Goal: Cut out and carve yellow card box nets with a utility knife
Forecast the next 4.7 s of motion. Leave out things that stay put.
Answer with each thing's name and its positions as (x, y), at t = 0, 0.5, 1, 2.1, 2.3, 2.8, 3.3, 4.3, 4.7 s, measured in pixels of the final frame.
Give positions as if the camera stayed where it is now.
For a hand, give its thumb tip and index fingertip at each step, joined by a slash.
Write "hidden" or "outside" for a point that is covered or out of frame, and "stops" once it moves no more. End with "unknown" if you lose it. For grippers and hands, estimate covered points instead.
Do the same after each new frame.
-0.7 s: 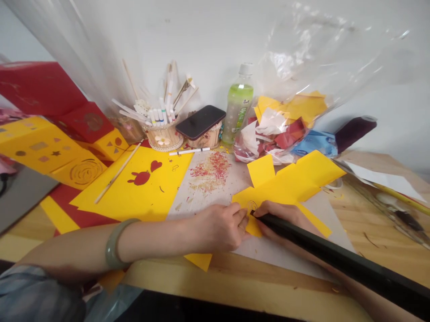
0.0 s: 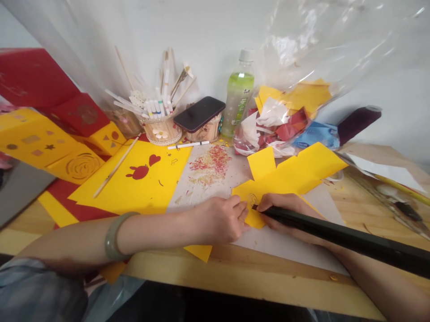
black utility knife: (336, 235) (334, 231) (334, 229) (347, 235) (347, 232) (345, 222) (345, 223) (343, 223) (347, 230)
yellow card box net: (284, 183) (286, 187) (288, 192) (295, 189) stops
left hand: (255, 229)/(243, 210) (250, 225)/(241, 211) (247, 223)/(243, 209) (248, 223)/(243, 210) (249, 224)/(242, 211) (247, 224)/(241, 213) (247, 223)/(238, 213) (246, 223)/(239, 213) (243, 208)/(241, 209)

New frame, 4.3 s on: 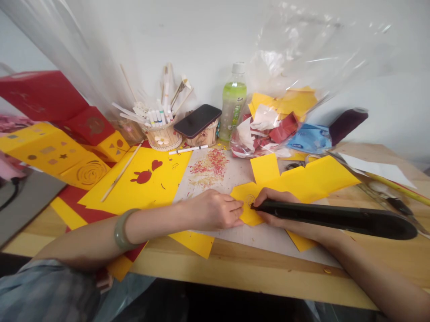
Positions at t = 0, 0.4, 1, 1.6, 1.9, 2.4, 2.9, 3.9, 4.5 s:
black utility knife: (331, 217) (334, 224) (334, 200) (329, 187) (328, 186) (330, 186) (328, 186) (329, 221) (328, 206)
yellow card box net: (288, 187) (286, 187) (289, 184) (288, 178) (287, 177) (288, 177) (288, 177) (294, 183) (307, 183)
left hand: (244, 221)/(238, 213) (241, 208)/(239, 209) (240, 208)/(248, 206) (245, 206)/(251, 210) (245, 206)/(249, 210) (250, 204)/(248, 205) (247, 204)/(244, 206) (236, 197)/(243, 199) (280, 89)/(273, 91)
right hand: (259, 213)/(258, 210) (259, 217)/(258, 213) (262, 202)/(260, 202) (266, 194)/(263, 189) (266, 195)/(263, 190) (267, 195)/(264, 189) (267, 195)/(264, 189) (260, 200)/(256, 193) (268, 192)/(267, 188)

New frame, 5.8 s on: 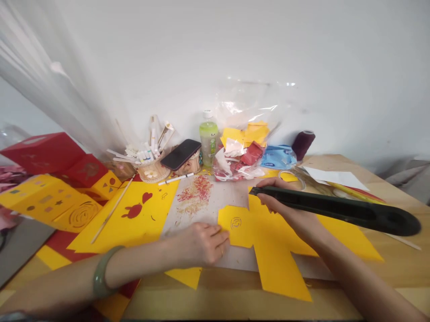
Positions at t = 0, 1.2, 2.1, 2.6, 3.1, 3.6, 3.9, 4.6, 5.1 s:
black utility knife: (331, 206) (293, 183) (286, 217) (285, 236) (284, 242) (290, 239) (293, 233) (296, 201) (285, 192)
yellow card box net: (275, 234) (249, 252) (250, 252) (250, 252) (251, 253) (251, 255) (250, 254) (250, 255) (256, 255)
left hand: (223, 242)/(227, 240) (226, 235)/(234, 210) (223, 221)/(232, 214) (228, 228)/(233, 214) (231, 231)/(231, 213) (231, 232)/(231, 213) (230, 232)/(230, 213) (229, 233)/(230, 214) (231, 239)/(227, 220)
right hand: (259, 193)/(257, 191) (244, 194)/(245, 197) (240, 209)/(239, 208) (240, 214)/(240, 212) (238, 216)/(240, 214) (242, 220)/(242, 216) (244, 221)/(242, 219) (252, 199)/(254, 195) (237, 206)/(238, 202)

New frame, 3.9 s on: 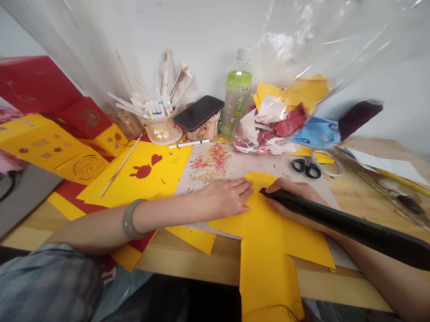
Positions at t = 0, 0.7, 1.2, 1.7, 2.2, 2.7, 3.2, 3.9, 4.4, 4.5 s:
black utility knife: (339, 223) (360, 186) (351, 173) (330, 188) (340, 185) (343, 199) (337, 199) (342, 210) (322, 174) (309, 164)
yellow card box net: (265, 231) (265, 232) (274, 232) (276, 240) (261, 240) (260, 240) (260, 241) (260, 241) (276, 234) (278, 235)
left hand: (248, 207)/(250, 188) (247, 208)/(250, 189) (251, 215)/(248, 196) (252, 221)/(245, 200) (248, 215)/(254, 195) (247, 214)/(254, 193) (247, 215)/(253, 194) (247, 213)/(258, 197) (256, 215)/(258, 199) (257, 215)/(257, 197)
right hand: (270, 199)/(267, 196) (287, 176)/(290, 173) (268, 182)/(269, 177) (255, 189)/(257, 189) (265, 183)/(265, 184) (265, 188)/(266, 188) (265, 189)/(265, 188) (267, 192)/(269, 193) (261, 191)/(264, 189) (261, 191)/(265, 189)

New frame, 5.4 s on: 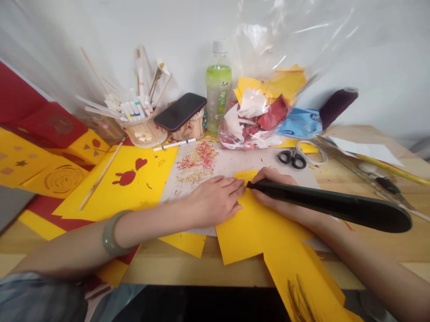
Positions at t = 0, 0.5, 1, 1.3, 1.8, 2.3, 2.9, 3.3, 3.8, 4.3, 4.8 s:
black utility knife: (328, 203) (329, 199) (333, 196) (334, 197) (330, 201) (328, 193) (326, 195) (333, 186) (362, 185) (419, 192) (418, 192)
yellow card box net: (275, 233) (274, 231) (275, 232) (275, 233) (274, 232) (274, 232) (275, 232) (273, 230) (275, 236) (274, 224) (270, 223)
left hand: (241, 204)/(244, 186) (240, 205)/(243, 187) (240, 205)/(243, 188) (240, 204)/(243, 187) (240, 204)/(243, 187) (240, 204)/(243, 187) (243, 204)/(237, 193) (242, 184)/(246, 184) (249, 189)/(249, 181) (259, 170)/(258, 169) (257, 168)/(252, 168)
right hand: (254, 191)/(254, 187) (255, 191)/(255, 188) (256, 192)/(256, 189) (258, 194)/(257, 190) (259, 195)/(259, 192) (257, 193)/(258, 191) (257, 188)/(256, 185) (264, 177)/(263, 175) (282, 165)/(284, 161) (313, 152)/(320, 150) (308, 154)/(313, 152)

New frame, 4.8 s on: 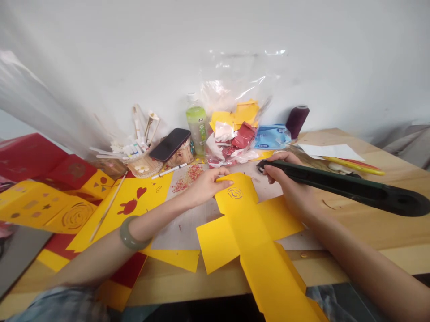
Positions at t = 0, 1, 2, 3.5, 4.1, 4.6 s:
black utility knife: (339, 185) (346, 171) (290, 188) (284, 193) (278, 213) (274, 227)
yellow card box net: (251, 229) (255, 218) (260, 234) (220, 240) stops
left hand: (234, 182)/(232, 183) (229, 210)/(225, 195) (231, 224)/(232, 208) (234, 223)/(232, 195) stops
right hand: (267, 166)/(270, 164) (269, 169)/(269, 169) (240, 192)/(239, 190) (236, 194)/(239, 192) (234, 197)/(238, 196) (234, 201)/(238, 199)

